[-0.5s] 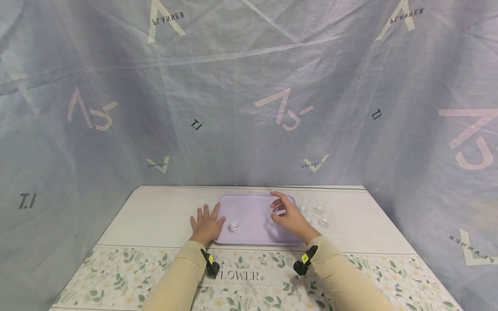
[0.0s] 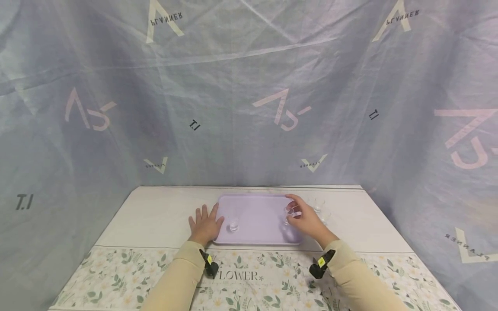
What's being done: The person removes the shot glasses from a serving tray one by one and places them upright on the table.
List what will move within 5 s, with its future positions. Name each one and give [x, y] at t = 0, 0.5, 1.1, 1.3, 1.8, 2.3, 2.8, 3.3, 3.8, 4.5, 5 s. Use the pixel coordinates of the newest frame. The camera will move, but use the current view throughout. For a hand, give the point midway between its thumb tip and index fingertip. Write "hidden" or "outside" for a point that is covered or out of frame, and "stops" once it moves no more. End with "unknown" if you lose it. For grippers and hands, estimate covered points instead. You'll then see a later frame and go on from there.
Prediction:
clear shot glass: [291, 213] [306, 215] [312, 222] [311, 225] [311, 228] stops
clear shot glass: [233, 224] [233, 224] [233, 224] [233, 224] [233, 224] [233, 224] [233, 224] [233, 224] [233, 223] [237, 219] [253, 217]
right hand: [287, 207] [302, 209] [310, 213] [311, 216] [311, 220] [311, 211] [274, 202] [241, 208] [232, 214] [234, 210] [250, 209]

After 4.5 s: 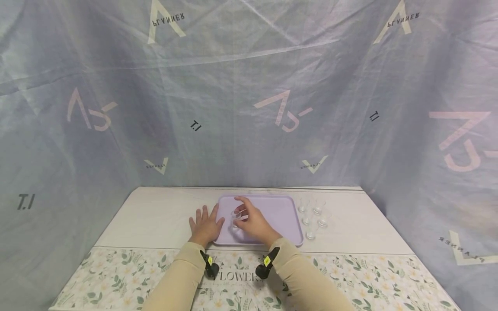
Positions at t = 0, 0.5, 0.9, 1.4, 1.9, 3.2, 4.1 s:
clear shot glass: [237, 219] [254, 217] [272, 215] [287, 213] [304, 212] [332, 218] [329, 227]
right hand: [235, 210] [251, 210] [269, 207] [284, 206] [301, 204] [333, 210] [330, 218]

